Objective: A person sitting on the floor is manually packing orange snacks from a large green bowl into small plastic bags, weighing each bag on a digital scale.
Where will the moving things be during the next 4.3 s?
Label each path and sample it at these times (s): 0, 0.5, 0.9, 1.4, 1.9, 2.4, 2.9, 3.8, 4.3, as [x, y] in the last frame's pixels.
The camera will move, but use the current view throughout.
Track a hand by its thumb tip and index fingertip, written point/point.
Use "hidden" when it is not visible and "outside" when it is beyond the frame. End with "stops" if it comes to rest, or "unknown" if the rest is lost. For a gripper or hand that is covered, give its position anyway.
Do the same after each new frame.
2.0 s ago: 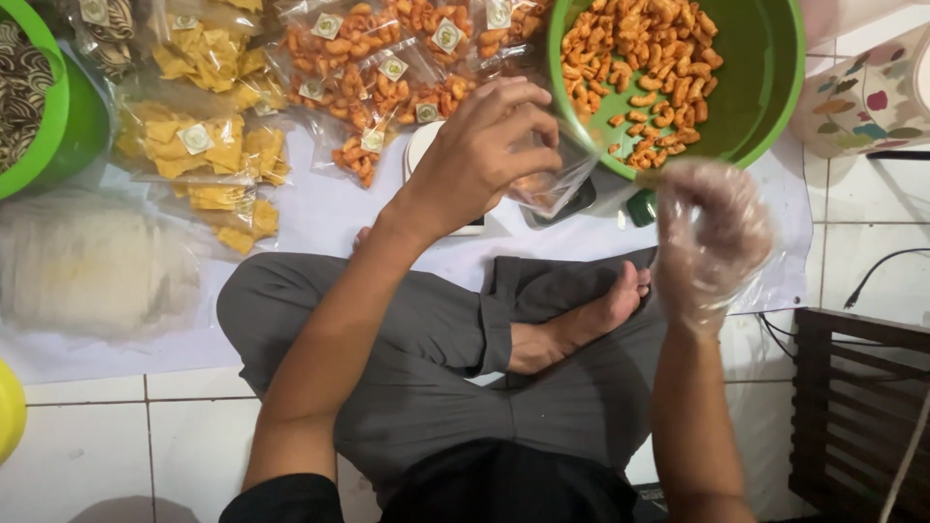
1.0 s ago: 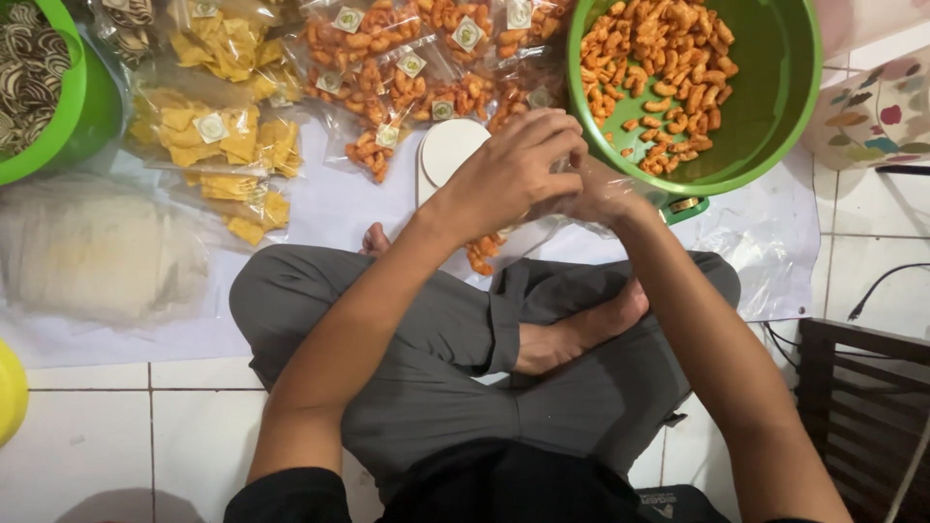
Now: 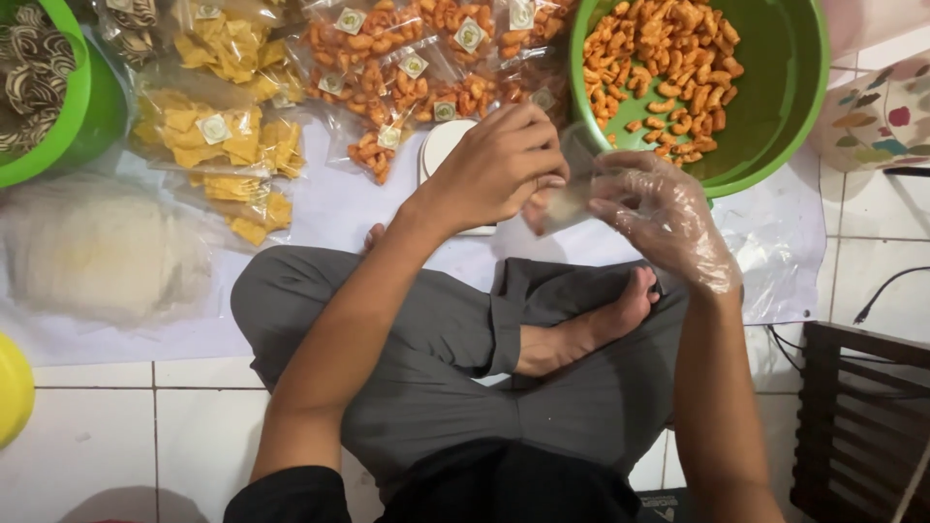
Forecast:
clear plastic bag of orange snacks: [559, 196] [567, 236] [619, 210] [621, 235] [613, 219] [609, 186] [634, 146] [570, 194] [568, 202]
left hand: [562, 176]/[553, 173] [593, 210]/[579, 199] [570, 231]/[587, 93] [587, 258]/[591, 217] [574, 244]/[587, 194] [575, 214]/[574, 177] [594, 196]/[573, 159] [576, 168]/[567, 154] [562, 152]/[571, 150]
right hand: [588, 212]/[593, 196] [611, 243]/[630, 238] [662, 246]/[692, 253] [719, 213]/[725, 217] [662, 173]/[673, 163] [668, 149]/[688, 167] [801, 146]/[837, 88] [615, 211]/[614, 186] [649, 194]/[652, 187]

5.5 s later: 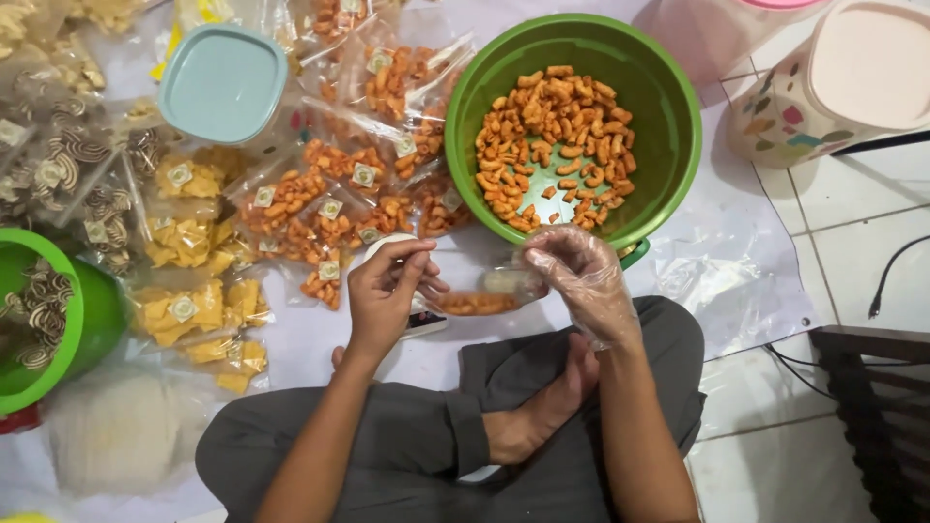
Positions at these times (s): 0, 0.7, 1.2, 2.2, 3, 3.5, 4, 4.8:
left hand: [421, 254]/[433, 246] [423, 255]/[439, 251] [436, 267]/[439, 254] [462, 278]/[472, 260] [442, 263]/[451, 247] [427, 260]/[450, 254] [447, 273]/[445, 255] [433, 257]/[440, 253]
right hand: [526, 256]/[528, 244] [532, 257]/[528, 246] [536, 257]/[532, 253] [459, 292]/[468, 288] [514, 261]/[512, 250] [523, 266]/[521, 254] [533, 271]/[518, 259] [516, 259]/[519, 247]

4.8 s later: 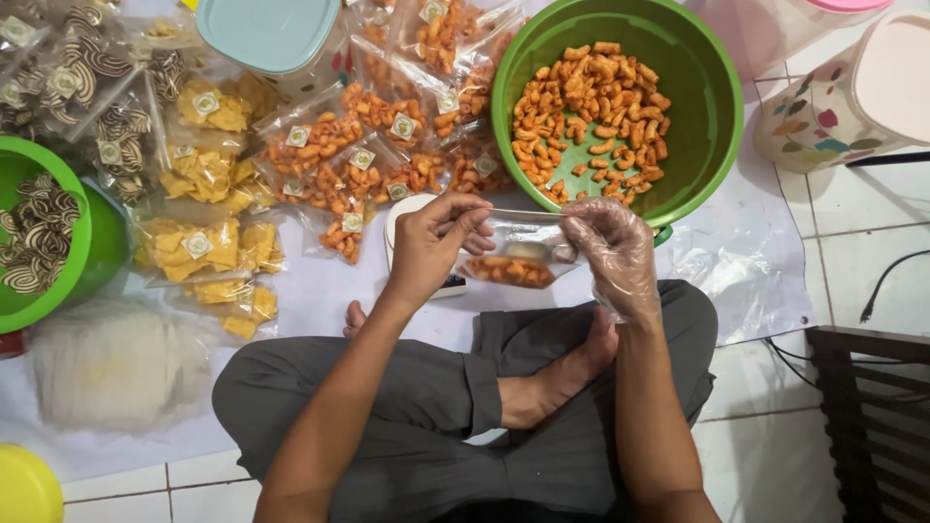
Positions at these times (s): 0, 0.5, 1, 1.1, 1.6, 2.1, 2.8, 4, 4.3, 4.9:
clear plastic bag of orange snacks: [514, 253] [518, 249] [514, 243] [515, 240] [519, 242] [520, 242] [519, 258] [526, 266] [636, 190] [644, 163]
left hand: [482, 213]/[488, 209] [473, 229]/[491, 225] [485, 220]/[490, 205] [482, 218]/[491, 209] [474, 223]/[489, 220] [489, 224]/[488, 208] [484, 221]/[497, 218] [500, 242]/[501, 234] [538, 261]/[538, 255] [636, 245]/[625, 242]
right hand: [563, 224]/[566, 212] [578, 232]/[575, 229] [564, 230]/[566, 217] [554, 228]/[556, 214] [575, 228]/[572, 225] [553, 228]/[563, 199] [570, 229]/[573, 224] [542, 253]/[540, 243] [671, 189]/[677, 183] [675, 160]/[679, 150]

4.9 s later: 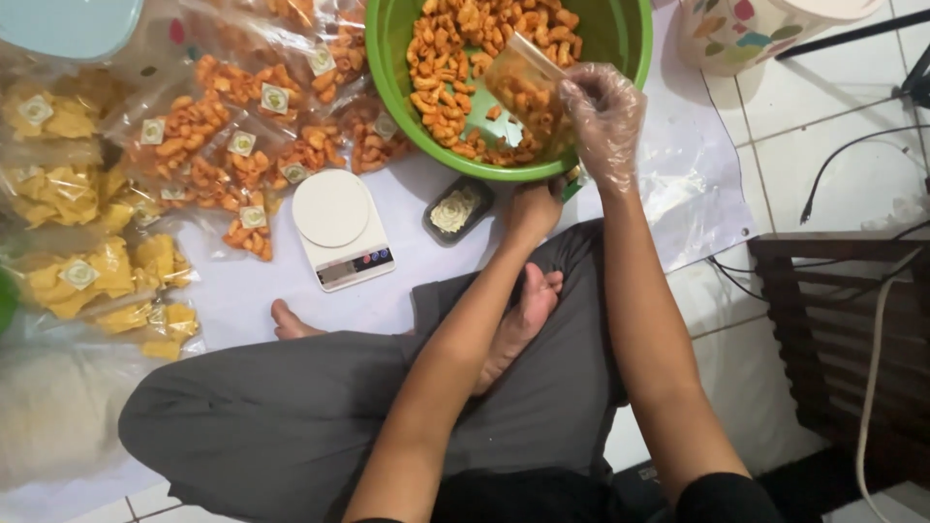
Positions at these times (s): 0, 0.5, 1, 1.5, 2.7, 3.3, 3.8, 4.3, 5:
clear plastic bag of orange snacks: [529, 96] [538, 93] [534, 92] [531, 91] [370, 256] [311, 288] [298, 288] [301, 295] [382, 291]
left hand: [559, 184]/[550, 182] [567, 181]/[565, 195] [567, 196]/[574, 185] [563, 194]/[563, 197] [412, 240]/[417, 236] [372, 237]/[365, 231] [377, 242]/[361, 247] [375, 285]/[312, 197] [424, 273]/[417, 255]
right hand: [562, 86]/[562, 75] [572, 89]/[571, 75] [565, 92]/[567, 78] [562, 87]/[565, 75] [435, 211]/[449, 202] [390, 233]/[401, 222] [379, 247]/[386, 231] [395, 249]/[404, 242] [427, 244]/[428, 237]

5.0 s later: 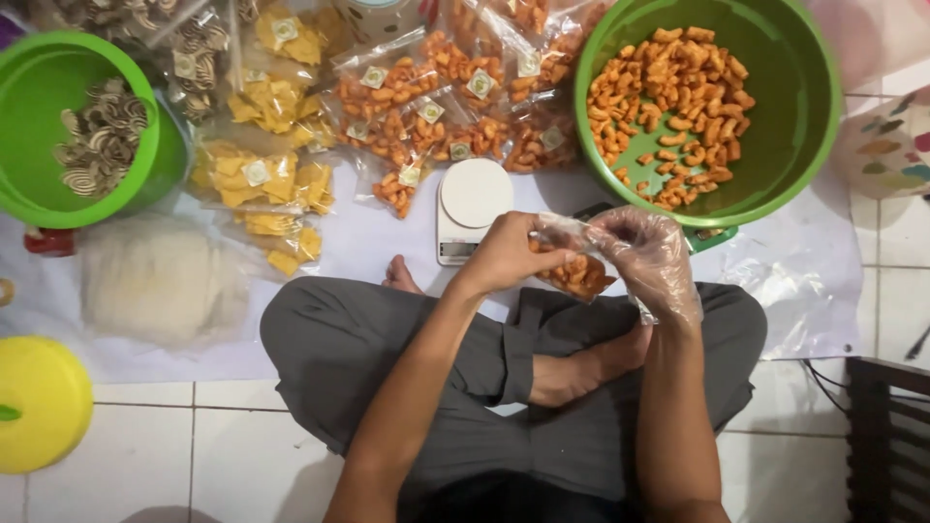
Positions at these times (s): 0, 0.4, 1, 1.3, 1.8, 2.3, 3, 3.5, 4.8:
clear plastic bag of orange snacks: [570, 259] [574, 252] [380, 53] [394, 69] [390, 71] [380, 79] stops
left hand: [572, 263]/[564, 247] [556, 249]/[554, 237] [408, 71]/[414, 51] [427, 87]/[427, 76] [459, 119]/[427, 45] [560, 374]/[544, 365] [559, 382]/[548, 363] [558, 374]/[546, 362] [558, 366]/[548, 354]
right hand: [587, 239]/[591, 232] [584, 245]/[588, 221] [616, 228]/[619, 209] [613, 226]/[614, 209] [608, 226]/[608, 211] [714, 176]/[722, 165] [691, 189]/[696, 173] [713, 180]/[718, 169] [853, 294]/[849, 305]

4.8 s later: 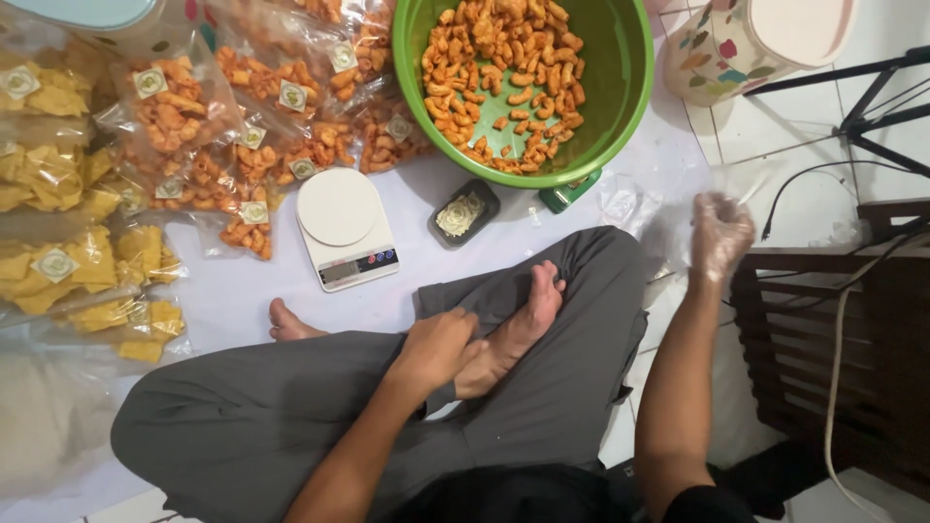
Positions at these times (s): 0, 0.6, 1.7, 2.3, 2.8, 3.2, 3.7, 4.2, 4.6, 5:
empty clear plastic bag: [705, 215] [579, 198] [453, 249] [449, 242] [432, 160] [444, 151] [440, 101] [517, 73] [524, 101] [524, 97]
left hand: [478, 345]/[467, 336] [511, 230]/[513, 220] [451, 237]/[434, 226] [430, 201]/[348, 159] [406, 208]/[411, 196] [409, 184]/[415, 169] [440, 125]/[437, 66] [511, 92]/[530, 34] [502, 121]/[516, 83] [499, 117]/[508, 80]
right hand: [705, 190]/[704, 201] [590, 182]/[590, 175] [457, 235]/[455, 202] [457, 230]/[463, 233] [490, 195]/[494, 208] [530, 129]/[536, 133] [493, 191]/[501, 169] [585, 73]/[590, 69] [544, 125]/[550, 108] [559, 120]/[553, 98]

